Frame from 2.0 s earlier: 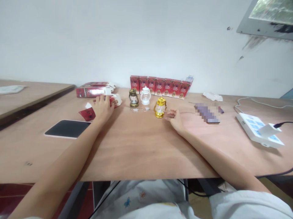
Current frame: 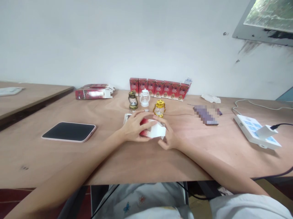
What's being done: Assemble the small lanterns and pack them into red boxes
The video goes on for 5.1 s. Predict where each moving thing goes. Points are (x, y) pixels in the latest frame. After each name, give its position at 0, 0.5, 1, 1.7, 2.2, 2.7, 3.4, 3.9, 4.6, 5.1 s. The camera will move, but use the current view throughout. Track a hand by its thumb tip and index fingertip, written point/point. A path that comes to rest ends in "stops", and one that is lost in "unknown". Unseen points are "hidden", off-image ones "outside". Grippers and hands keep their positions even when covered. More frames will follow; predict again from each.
left hand: (151, 135)/(157, 122) (155, 136)/(160, 123) (155, 138)/(155, 124) (156, 132)/(158, 116) (157, 137)/(155, 120) (157, 141)/(150, 127) (158, 136)/(153, 116) (155, 133)/(152, 127) (154, 141)/(154, 132) (155, 145)/(160, 133)
right hand: (158, 137)/(154, 128) (161, 131)/(157, 128) (156, 131)/(155, 122) (158, 129)/(159, 123) (157, 132)/(154, 135) (158, 135)/(152, 137) (159, 132)/(154, 135) (156, 131)/(155, 127) (153, 136)/(155, 126) (155, 141)/(155, 129)

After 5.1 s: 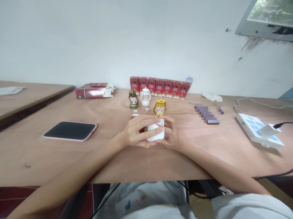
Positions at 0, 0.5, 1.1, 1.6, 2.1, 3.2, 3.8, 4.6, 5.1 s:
red cardboard lantern box: (153, 128) (155, 126) (155, 124) (154, 124) (155, 124) (154, 122) (153, 123) (145, 112) (150, 115)
left hand: (156, 144)/(161, 131) (157, 140)/(162, 126) (154, 136)/(152, 130) (154, 134)/(152, 129) (154, 133)/(152, 128) (152, 133)/(159, 123) (153, 128)/(156, 115) (137, 106)/(130, 94) (146, 116)/(143, 104)
right hand: (155, 140)/(156, 128) (151, 138)/(152, 127) (154, 136)/(157, 132) (154, 135)/(158, 130) (154, 135)/(159, 129) (154, 133)/(161, 124) (153, 136)/(159, 128) (155, 128)/(157, 117) (163, 121)/(158, 109)

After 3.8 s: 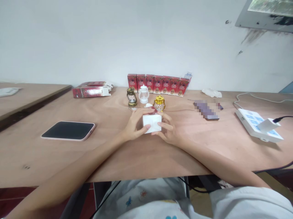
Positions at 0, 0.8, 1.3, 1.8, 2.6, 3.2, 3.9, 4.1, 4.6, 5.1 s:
red cardboard lantern box: (152, 121) (143, 110) (149, 113) (154, 113) (152, 114) (151, 116) (151, 118) (151, 118) (150, 120) (150, 121)
gold lantern: (159, 105) (159, 105) (159, 105) (159, 105) (171, 87) (159, 90) (151, 99) (151, 103) (150, 110) (150, 110)
left hand: (151, 126)/(154, 113) (134, 105)/(127, 92) (144, 114)/(140, 102) (154, 122)/(144, 101) (151, 111)/(151, 96) (152, 116)/(141, 104) (151, 118)/(144, 97) (151, 118)/(145, 96) (148, 117)/(150, 105) (148, 118)/(152, 104)
right hand: (152, 134)/(158, 126) (154, 126)/(155, 114) (162, 118)/(156, 107) (160, 111)/(166, 101) (168, 93)/(173, 85) (155, 91)/(157, 82) (147, 110)/(154, 94) (148, 109)/(155, 102) (159, 105)/(150, 104) (151, 106)/(152, 85)

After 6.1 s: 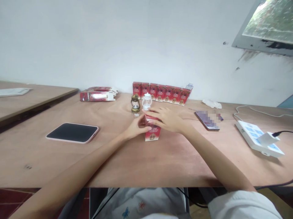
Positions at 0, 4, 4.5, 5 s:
red cardboard lantern box: (152, 128) (136, 92) stops
bronze lantern: (135, 103) (135, 103) (135, 103) (141, 107)

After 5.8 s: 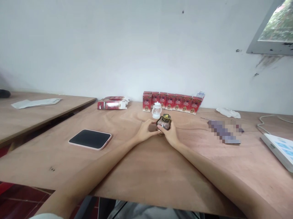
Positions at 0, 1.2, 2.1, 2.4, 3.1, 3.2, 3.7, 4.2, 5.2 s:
bronze lantern: (164, 123) (164, 127) (166, 122) (163, 124) (164, 128) (165, 129) (161, 135) (165, 131) (164, 129)
left hand: (158, 131)/(156, 124) (143, 122)/(144, 122) (151, 120)/(151, 117) (144, 124)/(143, 124) (156, 121)/(155, 121) (160, 123)/(159, 123) (161, 128)/(161, 129) (163, 132)/(163, 131) (147, 121)/(147, 122)
right hand: (159, 126)/(163, 120) (171, 120)/(167, 118) (156, 128)/(160, 122) (155, 131)/(158, 124) (160, 132)/(166, 124) (161, 132)/(167, 122) (156, 141)/(160, 124) (159, 135)/(167, 120) (160, 134)/(168, 119)

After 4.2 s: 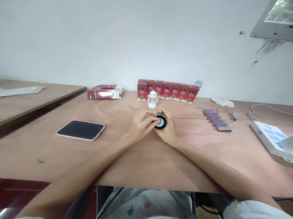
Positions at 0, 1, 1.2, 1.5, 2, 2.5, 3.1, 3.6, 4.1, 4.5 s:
left hand: (158, 121)/(158, 121) (142, 111)/(142, 112) (144, 114)/(144, 114) (144, 114)/(144, 114) (145, 111)/(143, 112) (159, 118)/(156, 118) (159, 118)/(157, 118) (138, 111)/(135, 109) (139, 110)/(138, 111) (158, 114)/(157, 115)

